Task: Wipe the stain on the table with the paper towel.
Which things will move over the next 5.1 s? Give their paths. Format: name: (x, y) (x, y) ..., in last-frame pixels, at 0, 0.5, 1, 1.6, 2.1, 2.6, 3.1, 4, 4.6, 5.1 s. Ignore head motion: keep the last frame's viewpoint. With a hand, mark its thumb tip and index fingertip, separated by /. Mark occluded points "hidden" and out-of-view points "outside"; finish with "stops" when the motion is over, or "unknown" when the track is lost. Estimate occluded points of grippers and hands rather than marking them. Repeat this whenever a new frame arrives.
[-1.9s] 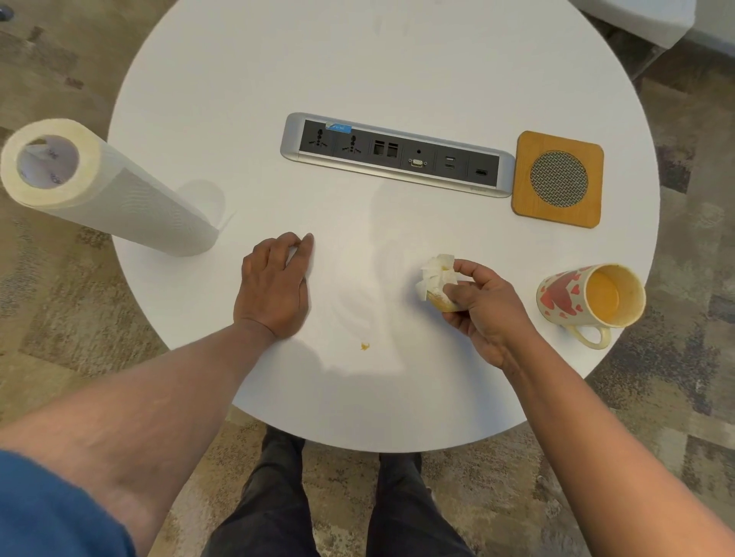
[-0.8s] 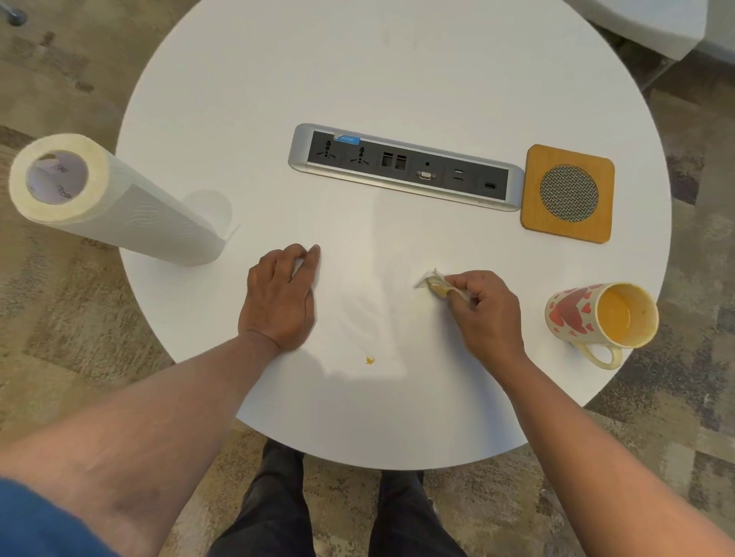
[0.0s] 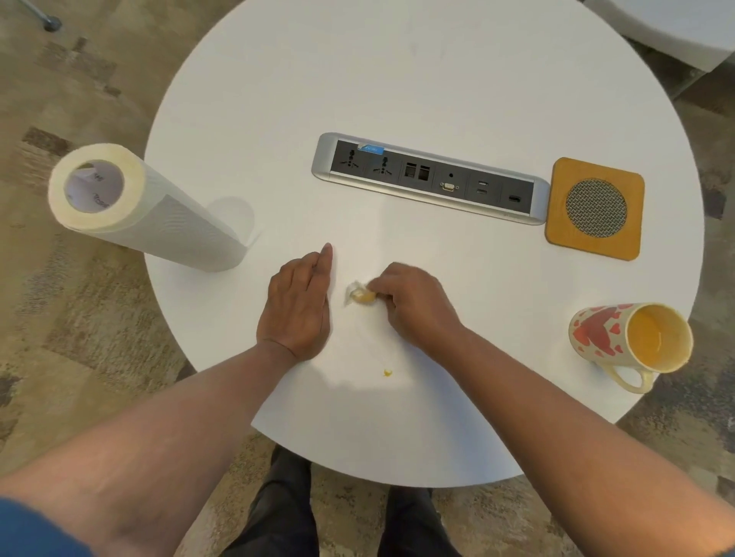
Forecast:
crumpled stained paper towel: (362, 294) (387, 388) (475, 291) (381, 380) (454, 257) (393, 353) (386, 256) (468, 296) (421, 300) (434, 372)
left hand: (317, 294)/(319, 249) (318, 295)/(320, 252) (317, 296)/(323, 254) (319, 295)/(323, 255) (319, 296)/(324, 254) (319, 296)/(324, 254) (315, 298)/(325, 254) (310, 300)/(329, 268) stops
right hand: (389, 299)/(367, 298) (427, 371)/(392, 377) (489, 301)/(479, 293) (401, 380)/(389, 375) (474, 268)/(462, 256) (425, 338)/(405, 334) (409, 260)/(390, 254) (488, 307)/(469, 301) (443, 316)/(422, 306) (452, 372)/(434, 364)

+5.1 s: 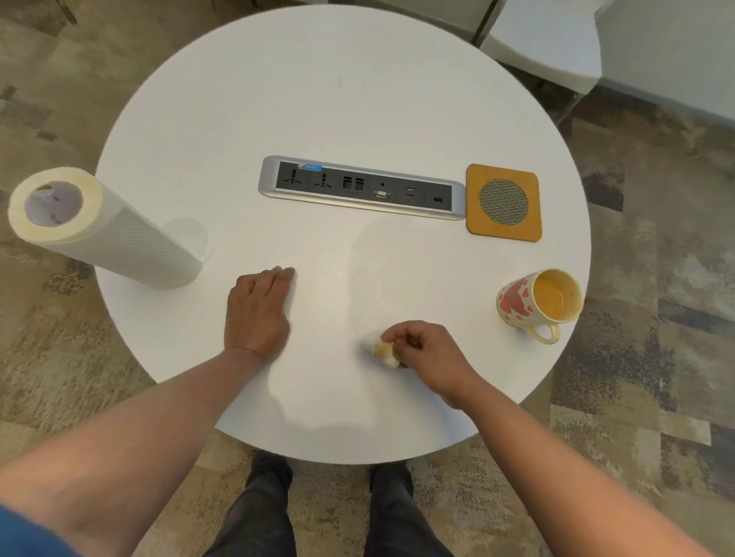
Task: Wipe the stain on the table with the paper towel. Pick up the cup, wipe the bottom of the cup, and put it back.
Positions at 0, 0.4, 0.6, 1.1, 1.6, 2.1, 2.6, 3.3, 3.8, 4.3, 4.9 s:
crumpled stained paper towel: (385, 351) (457, 334) (478, 349) (531, 366) (564, 350) (569, 338) (565, 298) (554, 288) (500, 288) (542, 308) (532, 292)
cream mug with red hearts: (540, 300) (540, 300) (540, 300) (540, 300) (540, 297) (543, 296) (562, 264) (527, 274) (513, 270) (502, 273) (500, 275)
left hand: (268, 310)/(284, 278) (335, 297)/(348, 252) (411, 288)/(421, 244) (555, 335)/(532, 274) (573, 330)/(532, 267) (580, 323)/(547, 268) (598, 309)/(583, 239) (552, 319)/(552, 244) (541, 314)/(535, 238) (530, 316)/(521, 243) (528, 316)/(516, 245)
right hand: (401, 350)/(383, 345) (463, 351)/(465, 339) (484, 373)/(485, 358) (535, 383)/(537, 376) (565, 366)/(569, 361) (568, 354)/(572, 348) (574, 316)/(577, 302) (569, 308)/(557, 291) (523, 299)/(502, 286) (557, 315)/(557, 307) (553, 305)/(543, 294)

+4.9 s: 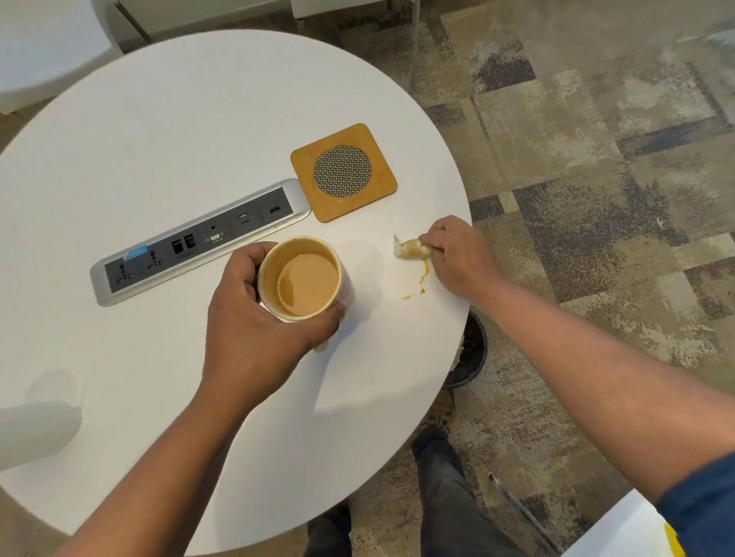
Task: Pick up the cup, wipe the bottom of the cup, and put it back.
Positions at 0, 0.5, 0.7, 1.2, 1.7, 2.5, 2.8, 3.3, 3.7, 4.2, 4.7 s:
crumpled stained paper towel: (410, 248) (403, 236) (387, 243) (408, 270) (382, 291) (367, 301) (403, 341) (410, 276) (366, 270) (379, 282) (359, 312)
cream mug with red hearts: (305, 283) (304, 286) (302, 287) (298, 286) (291, 297) (292, 297) (295, 295) (301, 288) (308, 282) (320, 276) (324, 272)
left hand: (344, 314)/(286, 250) (342, 317)/(285, 254) (339, 319)/(283, 257) (337, 318)/(279, 255) (332, 328)/(272, 264) (334, 326)/(272, 262) (339, 325)/(277, 261) (342, 325)/(284, 253) (347, 329)/(296, 249) (370, 323)/(303, 235) (367, 312)/(299, 230)
right hand: (435, 250)/(424, 243) (420, 239)/(422, 239) (408, 238)/(397, 240) (426, 275)/(426, 287) (387, 301)/(387, 292) (386, 290)/(365, 293) (423, 318)/(411, 327) (415, 280)/(407, 265) (370, 282)/(357, 268) (379, 296)/(368, 275) (357, 317)/(348, 298)

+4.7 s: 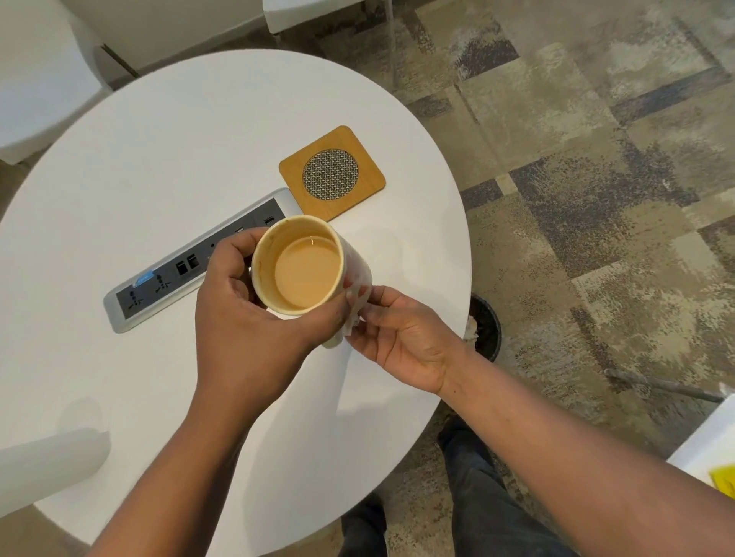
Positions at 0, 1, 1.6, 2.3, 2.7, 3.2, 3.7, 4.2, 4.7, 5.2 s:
crumpled stained paper towel: (357, 308) (378, 271) (357, 332) (365, 323) (358, 344) (373, 319) (388, 296) (363, 338) (418, 345) (478, 352)
cream mug with red hearts: (310, 270) (311, 270) (303, 261) (309, 264) (325, 272) (338, 282) (329, 279) (324, 267) (332, 273) (347, 264)
left hand: (358, 304)/(282, 233) (364, 309)/(295, 231) (355, 293)/(277, 224) (356, 296)/(283, 226) (368, 309)/(300, 233) (376, 323)/(315, 241) (383, 316)/(314, 241) (365, 296)/(297, 231) (379, 311)/(308, 235) (387, 290)/(328, 232)
right hand: (354, 313)/(345, 295) (383, 277)/(375, 260) (360, 337)/(350, 309) (366, 321)/(354, 308) (352, 328)/(340, 320) (369, 291)/(347, 278) (392, 293)/(376, 272) (365, 330)/(351, 316) (384, 273)/(366, 253) (490, 361)/(473, 340)

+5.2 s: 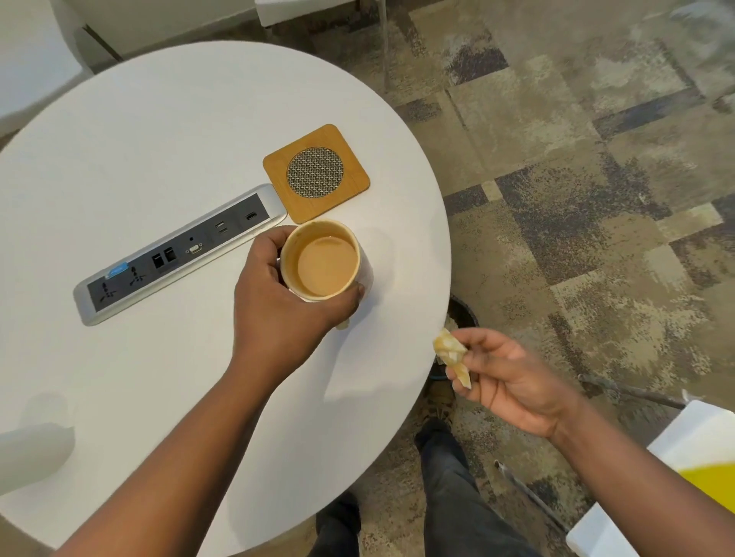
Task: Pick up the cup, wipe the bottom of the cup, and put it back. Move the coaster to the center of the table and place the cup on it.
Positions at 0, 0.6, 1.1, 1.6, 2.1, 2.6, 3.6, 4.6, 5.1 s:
crumpled stained paper towel: (452, 355) (471, 340) (475, 334) hidden hidden hidden hidden hidden hidden
cream mug with red hearts: (325, 263) (352, 251) (360, 250) (363, 256) stops
square wooden coaster with mesh center: (316, 172) (316, 172) (316, 172) (316, 172) (316, 172) (316, 172) (251, 157) (232, 361) (236, 365)
left hand: (364, 291)/(307, 231) (390, 264)/(334, 230) (399, 258)/(342, 230) (344, 253)/(311, 244) (286, 244)/(281, 238) (283, 214)/(289, 214) (215, 207)/(213, 185) (187, 403)/(187, 385) (193, 407)/(191, 389)
right hand: (464, 364)/(449, 343) (480, 350)/(471, 328) (480, 341)/(475, 322) (465, 341)/(469, 320) (452, 207)/(442, 204) (362, 160)/(359, 149) (304, 148)/(291, 118) (277, 360)/(271, 338) (281, 363)/(276, 340)

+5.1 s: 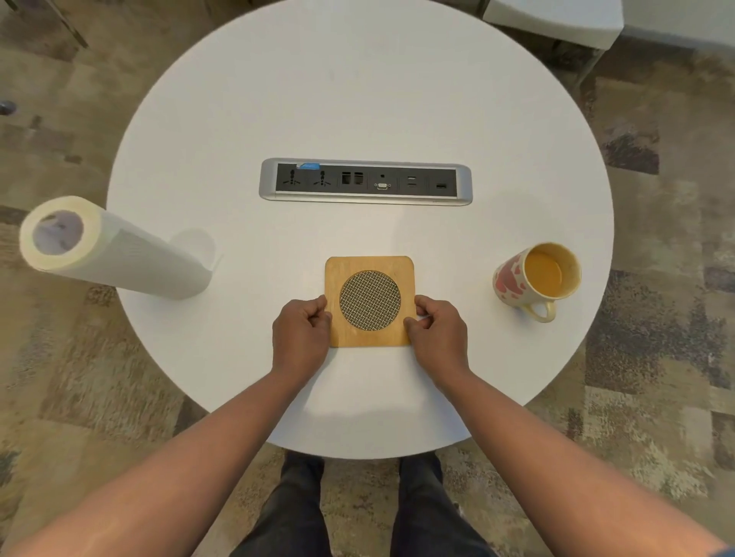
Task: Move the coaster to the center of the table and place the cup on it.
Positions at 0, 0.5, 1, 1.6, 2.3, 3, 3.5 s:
cream mug with red hearts: (536, 277) (536, 277) (536, 277) (540, 274) (544, 276) (415, 280) (373, 289)
left hand: (322, 314)/(322, 298) (340, 327)/(344, 307) (452, 309)/(453, 269) (522, 301)/(509, 256) (526, 303)/(515, 259) (391, 314)/(385, 267) (355, 322)/(352, 277)
right hand: (409, 322)/(411, 300) (388, 336)/(384, 311) (493, 334)/(493, 333) (546, 311)/(534, 311) (549, 311)/(536, 321) (419, 320)/(399, 337) (377, 326)/(361, 337)

